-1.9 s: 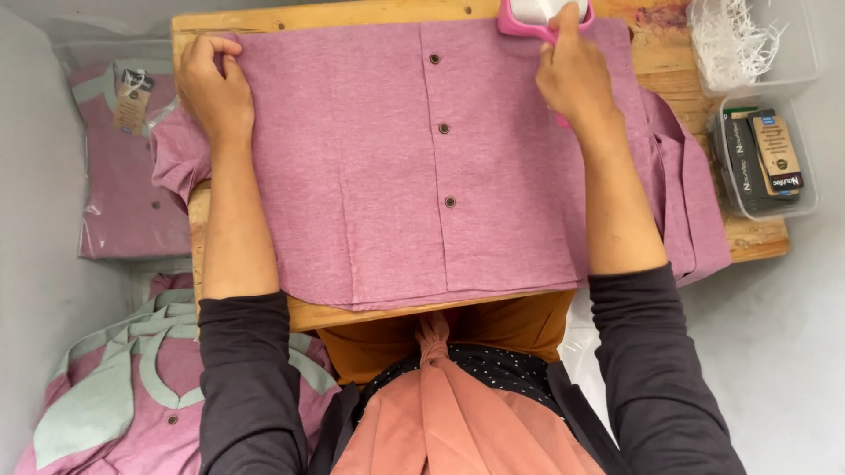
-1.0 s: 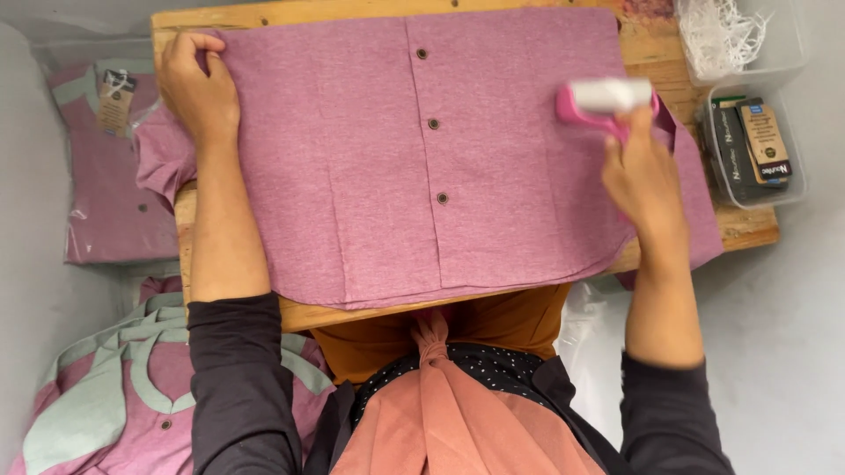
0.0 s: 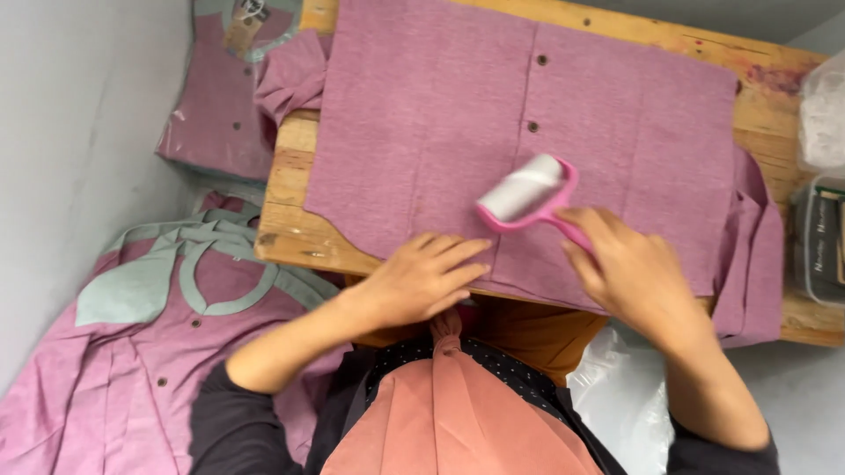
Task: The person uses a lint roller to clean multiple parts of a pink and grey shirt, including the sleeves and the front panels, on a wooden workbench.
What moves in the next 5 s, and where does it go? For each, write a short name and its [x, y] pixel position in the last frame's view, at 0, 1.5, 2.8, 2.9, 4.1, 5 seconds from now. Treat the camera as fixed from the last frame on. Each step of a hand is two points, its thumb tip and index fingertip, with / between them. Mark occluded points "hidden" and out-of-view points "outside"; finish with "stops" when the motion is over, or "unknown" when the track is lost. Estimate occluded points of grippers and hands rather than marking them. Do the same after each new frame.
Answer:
pink lint roller: [532, 201] [358, 42] [457, 121] [484, 162] [498, 71] [452, 191]
left hand: [464, 286]/[480, 264] [486, 304]/[492, 294] [492, 308]/[490, 304] [492, 308]/[490, 305] [487, 313]/[482, 313] [334, 100]/[341, 101]
right hand: [569, 247]/[561, 214] [380, 64]/[365, 48] [480, 168]/[468, 126] [511, 204]/[495, 161] [514, 107]/[514, 73] [490, 227]/[469, 190]

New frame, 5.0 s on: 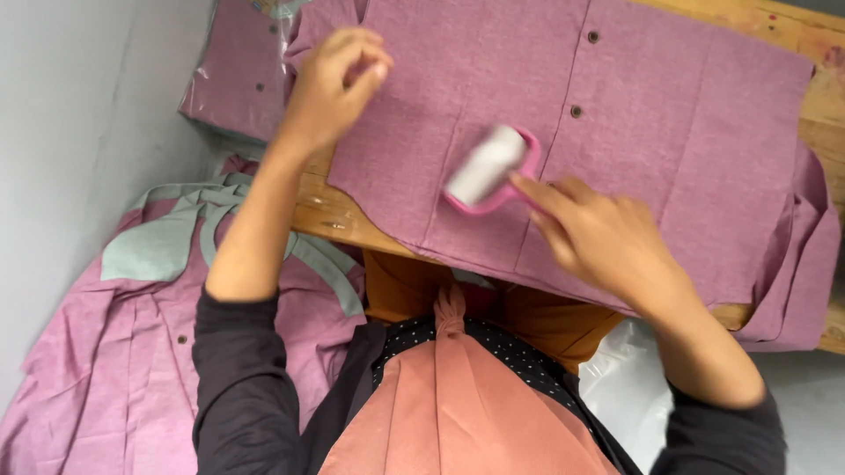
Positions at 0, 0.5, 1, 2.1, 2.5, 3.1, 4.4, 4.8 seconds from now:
pink lint roller: [496, 175] [447, 148] [410, 180] [417, 198] [690, 300] [617, 149] [659, 169] [698, 83]
left hand: [378, 68]/[385, 70] [366, 43]/[343, 27] [369, 41]/[343, 42] unknown
right hand: [536, 217]/[515, 176] [479, 203]/[467, 158] [459, 203]/[422, 181] [457, 234]/[437, 201] [746, 337]/[724, 305] [657, 194]/[651, 162] [659, 226]/[678, 181] [693, 132]/[710, 96]

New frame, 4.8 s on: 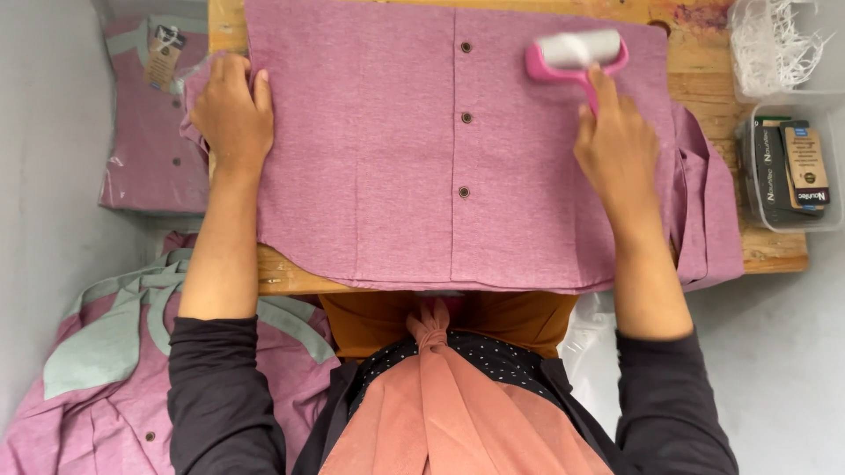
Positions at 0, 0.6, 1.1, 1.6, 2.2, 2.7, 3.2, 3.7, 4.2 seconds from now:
pink lint roller: [580, 62] [624, 194] [621, 31] [592, 192] [522, 43] [737, 268] [823, 160] [844, 156] [844, 156]
pink and grey shirt: [459, 153] [459, 153] [459, 153] [459, 153] [459, 153] [459, 153] [464, 191] [459, 184] [407, 250]
left hand: [260, 69]/[248, 78] [258, 71]/[247, 79] [253, 69]/[243, 77] [253, 71]/[242, 79] [251, 70]/[242, 75] [251, 81]/[245, 79] [338, 321]/[348, 321] [256, 108]/[233, 90] [278, 455]/[277, 446]
right hand: [588, 106]/[593, 72] [655, 243]/[660, 201] [624, 73]/[631, 39] [629, 238]/[630, 199] [539, 89]/[542, 47] [737, 312]/[762, 282] [805, 195]/[835, 186] [642, 204]/[710, 179] [496, 254]/[487, 250]

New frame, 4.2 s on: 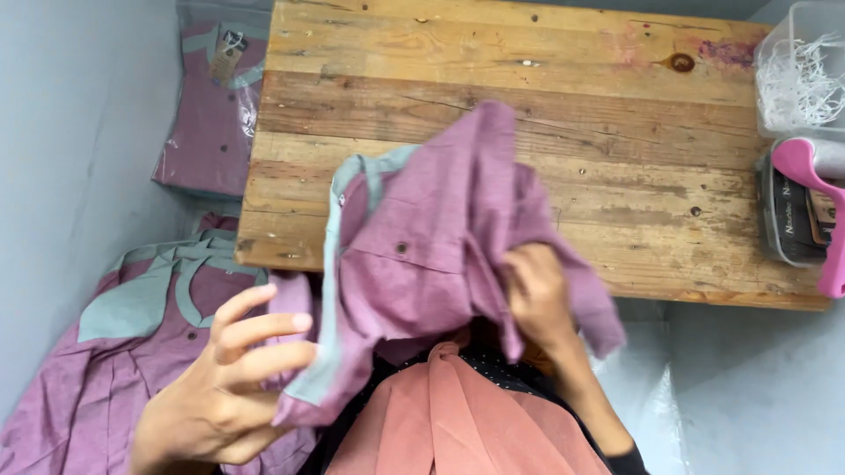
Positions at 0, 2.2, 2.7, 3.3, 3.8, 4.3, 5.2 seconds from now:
pink lint roller: [819, 182] [819, 182] [819, 182] [819, 182] [819, 182] [706, 76] [586, 102]
pink and grey shirt: [429, 251] hidden [282, 186] [381, 150] [364, 136] [344, 148] [344, 148]
right hand: [512, 268]/[504, 264] [594, 265]/[607, 272] [389, 255]/[374, 231] [685, 148]/[688, 163] [668, 145]/[685, 109] [747, 126]/[737, 159] [656, 134]/[668, 150]

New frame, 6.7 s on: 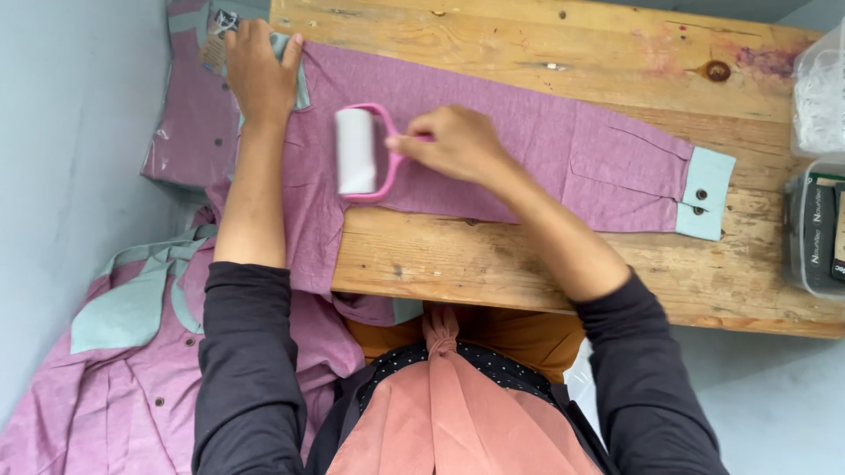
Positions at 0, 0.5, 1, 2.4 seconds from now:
pink lint roller: [374, 153] [703, 192] [483, 166] [463, 180]
right hand: [394, 144]/[420, 165] [714, 180]/[731, 203] [499, 157]/[526, 180] [503, 194]/[492, 167]

